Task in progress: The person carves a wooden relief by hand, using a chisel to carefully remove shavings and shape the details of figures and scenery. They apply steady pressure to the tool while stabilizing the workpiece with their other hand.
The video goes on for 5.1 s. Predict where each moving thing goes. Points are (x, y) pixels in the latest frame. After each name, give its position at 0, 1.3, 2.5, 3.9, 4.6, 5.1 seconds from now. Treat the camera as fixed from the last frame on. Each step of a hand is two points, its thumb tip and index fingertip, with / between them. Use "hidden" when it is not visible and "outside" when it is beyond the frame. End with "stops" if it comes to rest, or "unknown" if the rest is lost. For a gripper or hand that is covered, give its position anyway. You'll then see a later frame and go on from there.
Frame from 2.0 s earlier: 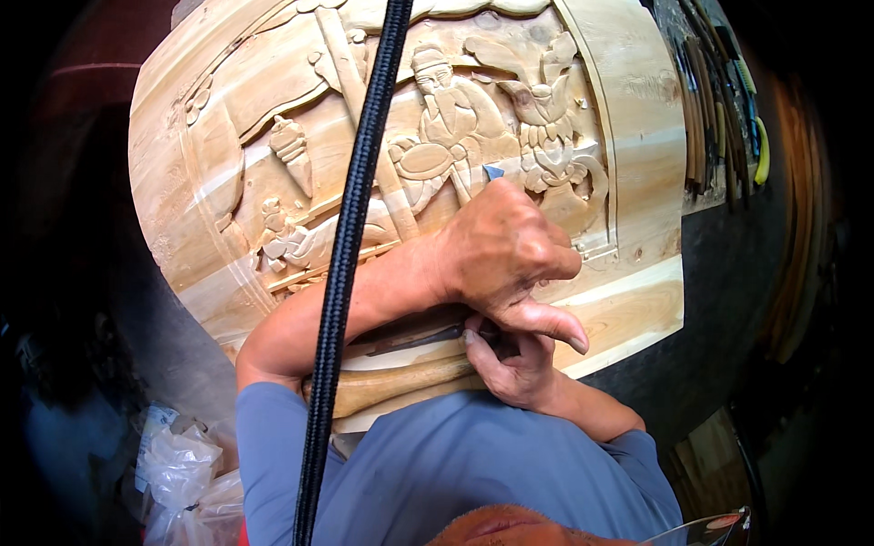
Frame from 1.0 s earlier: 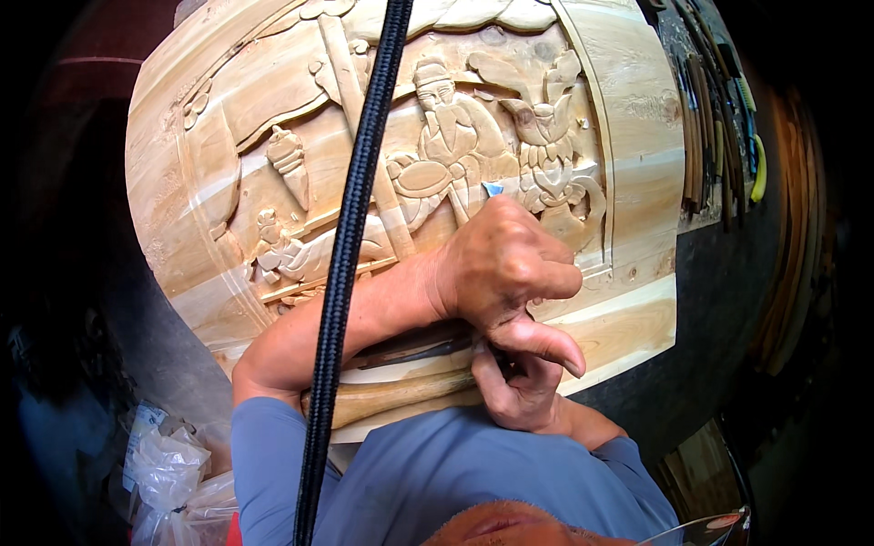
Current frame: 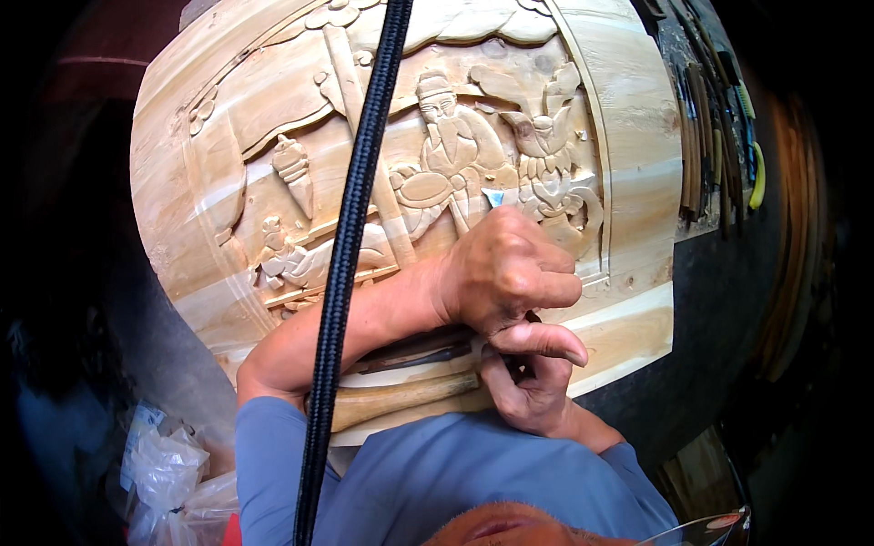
left hand: (572, 361)/(519, 295) (579, 354)/(524, 293) (586, 336)/(523, 284) (570, 369)/(523, 304) (562, 377)/(512, 303) (564, 375)/(512, 303)

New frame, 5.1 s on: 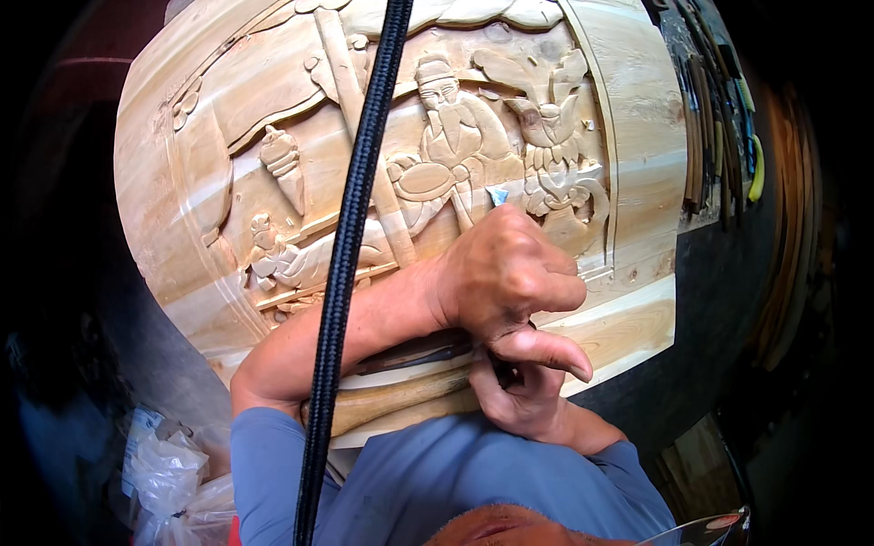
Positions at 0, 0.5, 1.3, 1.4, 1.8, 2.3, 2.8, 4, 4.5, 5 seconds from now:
left hand: (571, 374)/(517, 300) (570, 370)/(516, 300) (572, 366)/(516, 298) (573, 365)/(516, 297) (572, 362)/(514, 297) (569, 365)/(513, 297) (574, 360)/(515, 296) (575, 357)/(514, 292) (577, 344)/(513, 285) (579, 348)/(522, 287)
right hand: (476, 355)/(482, 350) (469, 353)/(475, 332) (479, 353)/(486, 347) (477, 351)/(485, 345) (472, 351)/(477, 330) (466, 345)/(473, 330) (471, 346)/(480, 323) (473, 348)/(480, 323) (472, 337)/(478, 319) (476, 342)/(481, 323)

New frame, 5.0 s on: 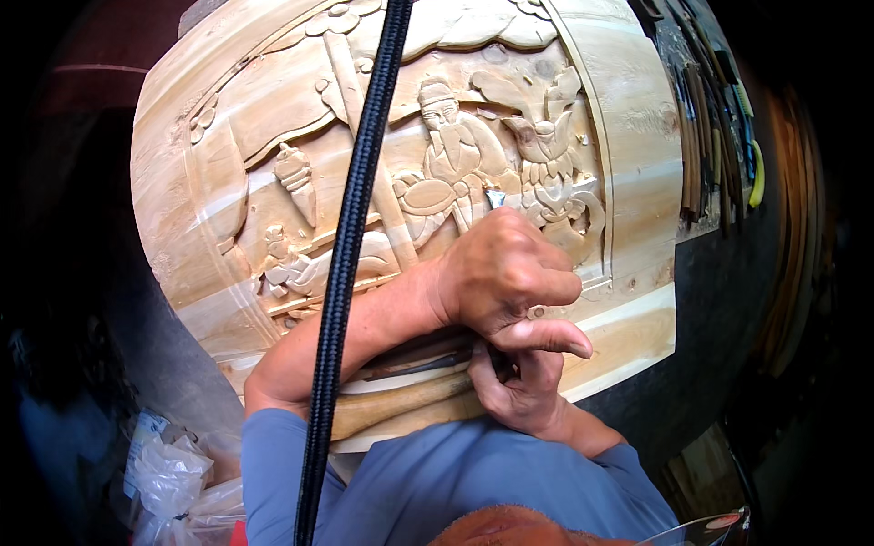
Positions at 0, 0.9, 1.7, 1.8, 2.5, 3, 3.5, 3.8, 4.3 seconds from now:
flat chisel with flared blade: (501, 281) (507, 278) (506, 266) (505, 265) (511, 269) (507, 260) (513, 266) (535, 276) (516, 299)
left hand: (575, 353)/(520, 296) (579, 346)/(531, 294) (590, 319)/(530, 286) (590, 316)/(531, 286) (596, 321)/(540, 285) (597, 313)/(538, 281) (597, 323)/(542, 281) (595, 357)/(554, 301) (581, 361)/(532, 317)
right hand: (479, 349)/(483, 331) (492, 347)/(491, 333) (491, 337)/(494, 321) (492, 335)/(494, 319) (500, 338)/(502, 318) (497, 336)/(500, 315) (506, 339)/(507, 320) (516, 345)/(518, 341) (498, 364)/(505, 356)

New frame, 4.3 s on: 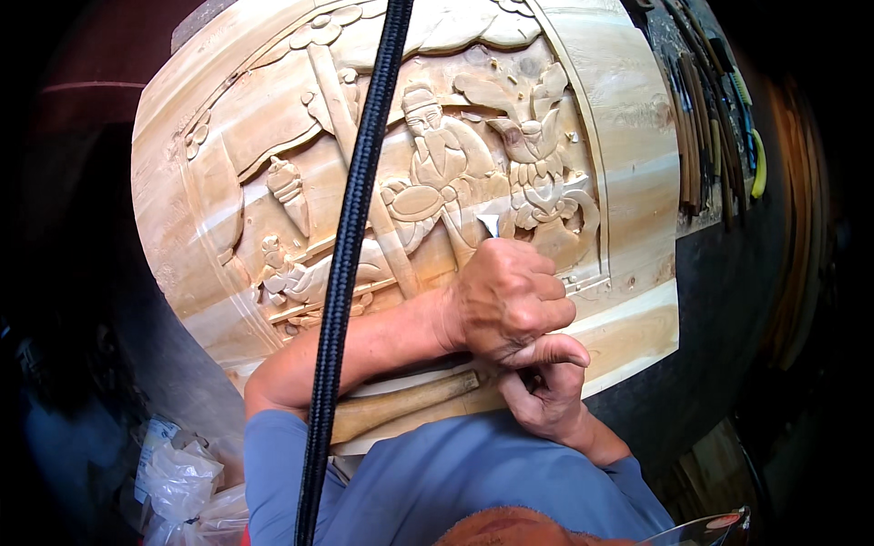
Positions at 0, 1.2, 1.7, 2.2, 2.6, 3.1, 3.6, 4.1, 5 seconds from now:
flat chisel with flared blade: (511, 300) (512, 289) (512, 283) (514, 290) (511, 285) (516, 289) (513, 285) (517, 274) (511, 279)
left hand: (577, 363)/(527, 319) (588, 342)/(524, 305) (594, 337)/(529, 299) (596, 349)/(529, 303) (596, 335)/(528, 299) (600, 343)/(533, 302) (600, 335)/(530, 299) stops
right hand: (496, 366)/(502, 358) (502, 359)/(509, 352) (509, 354)/(510, 343) (517, 359)/(514, 353) (507, 354)/(510, 343) (518, 363)/(523, 354) (512, 358)/(514, 346) (509, 348)/(513, 339) (510, 353)/(511, 340)

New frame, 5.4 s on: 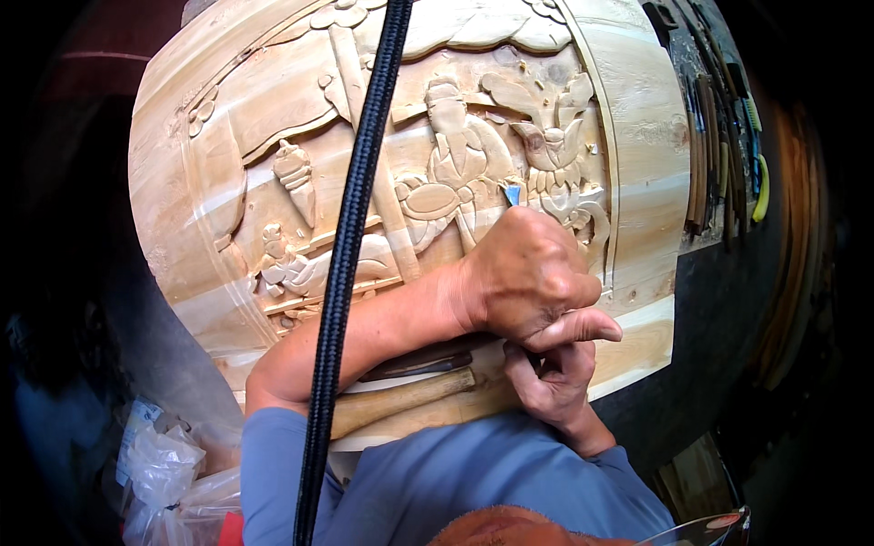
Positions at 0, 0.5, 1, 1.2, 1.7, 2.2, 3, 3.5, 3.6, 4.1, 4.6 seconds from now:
flat chisel with flared blade: (524, 277) (520, 282) (519, 275) (520, 270) (531, 297) (526, 295) (525, 281) (521, 289) (521, 287) (528, 288) (528, 289)
left hand: (606, 334)/(545, 301) (603, 332)/(541, 305) (602, 311)/(544, 298) (603, 314)/(547, 296) (583, 359)/(544, 320) (594, 355)/(543, 314) (599, 344)/(544, 301) (600, 350)/(537, 307) (600, 347)/(537, 304) (588, 353)/(548, 309) (588, 354)/(546, 311)
right hand: (511, 348)/(517, 339) (510, 353)/(513, 339) (506, 347)/(512, 332) (508, 341)/(515, 332) (512, 366)/(518, 360) (521, 366)/(520, 351) (512, 352)/(517, 342) (515, 359)/(519, 350) (515, 359)/(517, 347) (510, 358)/(516, 355) (516, 358)/(521, 352)

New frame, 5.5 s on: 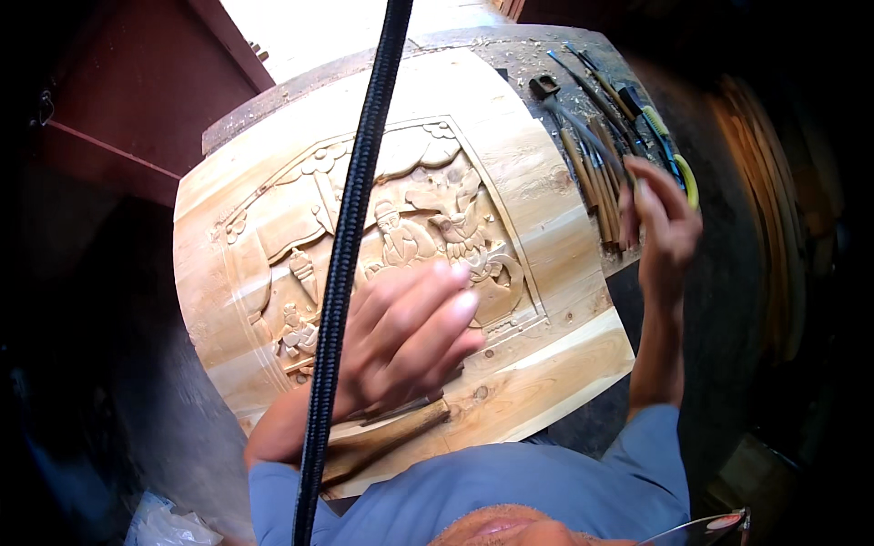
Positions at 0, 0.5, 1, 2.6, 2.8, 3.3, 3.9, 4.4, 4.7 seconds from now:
flat chisel with flared blade: (605, 150) (604, 95) (590, 78) hidden hidden hidden hidden hidden hidden
chisel with round wooden handle: hidden hidden hidden (479, 302) (501, 369) (690, 324) (673, 319) (651, 300) (524, 292)
wooden mallet: (371, 442) (371, 442) hidden (373, 438) (399, 449) (620, 321) (616, 260) (607, 249) (614, 246)
right hand: (636, 189)/(622, 165) (608, 88)/(601, 89) (595, 59)/(594, 65) (414, 322)/(423, 294) (454, 388)/(457, 361) (680, 307)/(689, 300) (659, 307)/(669, 300) (637, 291)/(649, 271) (508, 296)/(521, 251)

